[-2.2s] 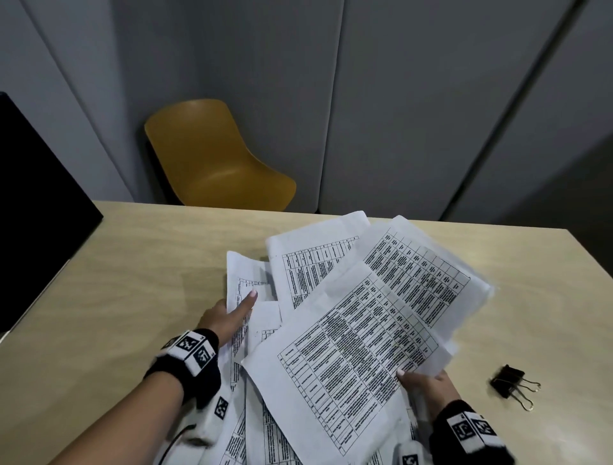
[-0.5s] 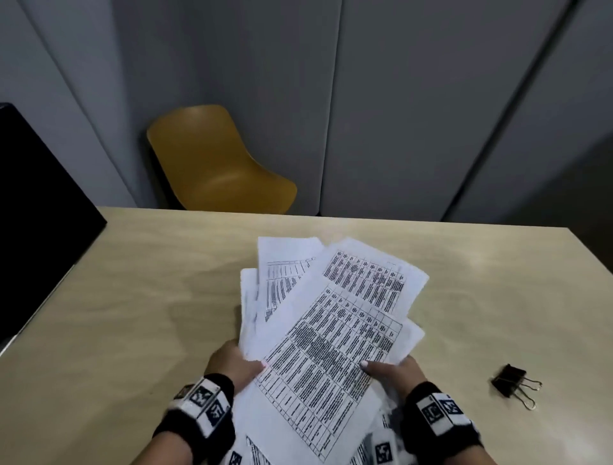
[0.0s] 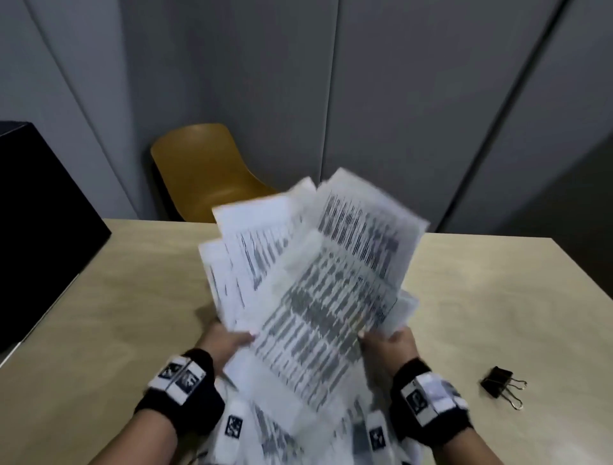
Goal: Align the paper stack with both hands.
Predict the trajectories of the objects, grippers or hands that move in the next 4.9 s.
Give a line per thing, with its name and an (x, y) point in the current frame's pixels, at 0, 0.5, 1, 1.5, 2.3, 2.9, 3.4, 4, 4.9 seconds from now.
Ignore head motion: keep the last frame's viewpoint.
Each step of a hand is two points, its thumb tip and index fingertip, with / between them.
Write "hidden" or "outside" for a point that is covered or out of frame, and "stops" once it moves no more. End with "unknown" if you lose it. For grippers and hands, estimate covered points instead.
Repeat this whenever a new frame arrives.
stack of printed papers: (311, 307) (335, 252) (328, 254) (319, 265) (321, 281) (321, 276) (318, 279) (318, 289) (321, 297)
left hand: (256, 338)/(251, 330) (266, 296)/(253, 283) (267, 293)/(254, 266) (259, 295)/(248, 279) (258, 321)/(247, 285) (253, 302)/(244, 268) (247, 310)/(247, 267) (265, 315)/(253, 281) (216, 265)/(214, 263)
right hand: (365, 332)/(369, 324) (364, 294)/(375, 284) (366, 284)/(376, 263) (371, 286)/(374, 273) (390, 290)/(391, 275) (403, 281)/(398, 241) (406, 284)/(392, 246) (381, 319)/(375, 274) (372, 307)/(382, 295)

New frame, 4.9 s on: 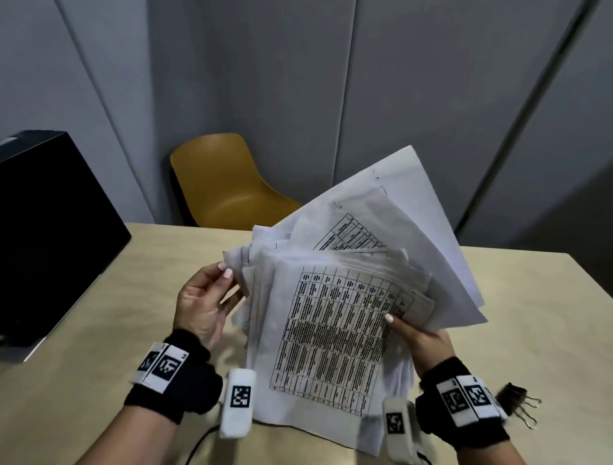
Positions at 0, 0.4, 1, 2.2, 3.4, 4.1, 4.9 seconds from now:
stack of printed papers: (335, 307) (334, 310) (336, 303) (334, 300) (328, 302) (331, 314) (323, 315)
left hand: (235, 272)/(233, 270) (240, 302)/(242, 301) (271, 326)/(265, 276) (283, 325)/(263, 273) (283, 316)/(265, 257) (288, 320)/(272, 279) (286, 301)/(273, 274)
right hand: (385, 319)/(395, 307) (391, 318)/(396, 309) (388, 305)/(394, 280) (383, 317)/(394, 297) (388, 293)/(420, 241) (364, 317)/(382, 290) (361, 303)/(396, 254)

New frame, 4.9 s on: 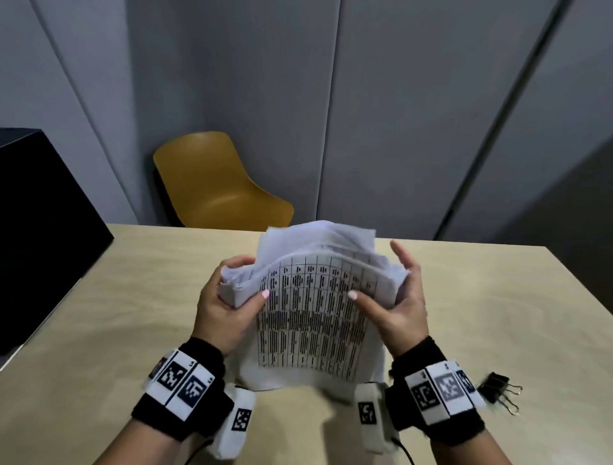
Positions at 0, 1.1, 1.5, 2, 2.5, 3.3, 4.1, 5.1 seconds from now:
stack of printed papers: (312, 312) (312, 328) (313, 308) (313, 306) (312, 312) stops
left hand: (275, 299)/(261, 271) (278, 318)/(268, 285) (281, 307)/(237, 242) (253, 279)/(247, 235) (259, 280)/(236, 232) (278, 304)/(242, 253) (248, 287)/(241, 246) (266, 294)/(256, 285)
right hand: (349, 299)/(382, 249) (350, 314)/(356, 297) (357, 303)/(403, 243) (367, 283)/(379, 242) (366, 297)/(415, 245) (338, 312)/(366, 265) (370, 296)/(392, 252) (357, 311)/(365, 298)

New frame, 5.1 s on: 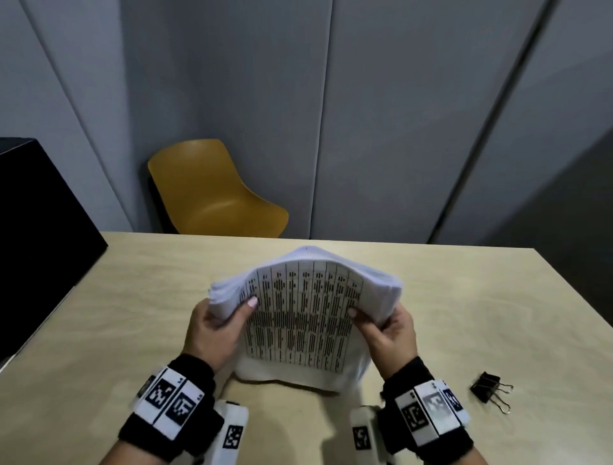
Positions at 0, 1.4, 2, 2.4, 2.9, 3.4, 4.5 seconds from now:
left hand: (260, 298)/(250, 289) (248, 311)/(246, 297) (248, 300)/(236, 283) (226, 275)/(237, 288) (221, 282)/(227, 286) (215, 287)/(225, 282) (222, 307)/(215, 271)
right hand: (349, 314)/(357, 300) (368, 325)/(363, 324) (369, 311)/(381, 293) (385, 276)/(377, 297) (384, 295)/(383, 286) (365, 320)/(379, 281) (367, 319)/(385, 275)

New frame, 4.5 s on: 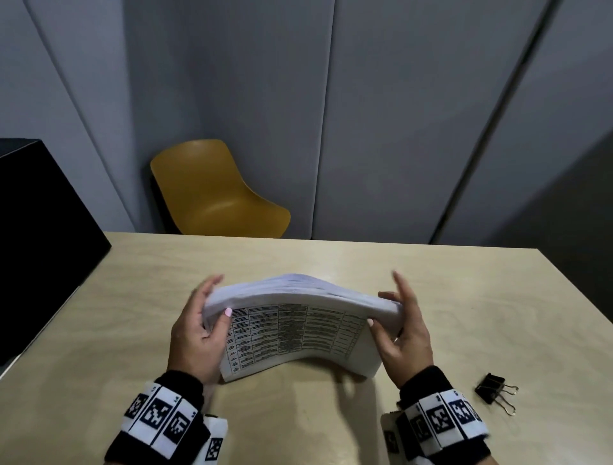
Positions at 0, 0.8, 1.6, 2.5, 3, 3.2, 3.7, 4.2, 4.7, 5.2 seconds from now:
stack of printed papers: (300, 323) (300, 314) (286, 311) (308, 297) (311, 305) (310, 307) (309, 313) (310, 317) stops
left hand: (227, 308)/(220, 272) (247, 327)/(242, 319) (254, 331)/(249, 323) (250, 293)/(253, 277) (266, 295)/(261, 282) (264, 292)/(248, 263) (245, 272)/(258, 251) (273, 309)/(264, 272) (277, 320)/(269, 315) (273, 330)/(273, 320)
right hand: (372, 320)/(391, 276) (352, 341)/(355, 332) (344, 329)/(382, 304) (358, 306)/(360, 285) (355, 306)/(360, 289) (358, 304)/(368, 274) (378, 283)/(363, 256) (351, 308)/(353, 272) (343, 330)/(342, 322) (343, 338)/(344, 332)

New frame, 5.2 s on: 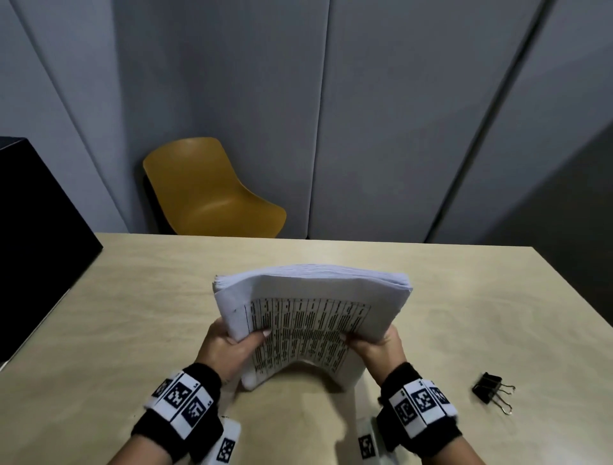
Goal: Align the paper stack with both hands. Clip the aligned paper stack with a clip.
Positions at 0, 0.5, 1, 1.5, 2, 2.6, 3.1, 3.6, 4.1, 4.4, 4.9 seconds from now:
stack of printed papers: (306, 322) (298, 393) (298, 412) (302, 417) (299, 417) (306, 416) (309, 411) (312, 412) (313, 413) (312, 412) (293, 393)
black binder clip: (488, 387) (488, 387) (501, 389) (423, 380) (324, 397) (342, 325) (329, 331) (337, 340) (333, 330) (331, 324) (294, 316)
left hand: (269, 333)/(269, 323) (270, 388)/(261, 370) (268, 416)/(261, 394) (273, 412)/(263, 394) (273, 414)/(257, 394) (277, 404)/(268, 386) (279, 399)/(272, 392) (278, 397)/(278, 385) (286, 405)/(275, 378) (285, 407)/(272, 378) (266, 382)/(256, 358)
right hand: (340, 340)/(341, 335) (337, 395)/(345, 375) (491, 379)/(484, 402) (431, 369)/(429, 379) (327, 380)/(341, 385) (349, 312)/(347, 301) (333, 340)/(324, 290) (354, 282)/(327, 319) (312, 343)/(325, 315) (327, 321)/(329, 296) (346, 372)/(345, 360)

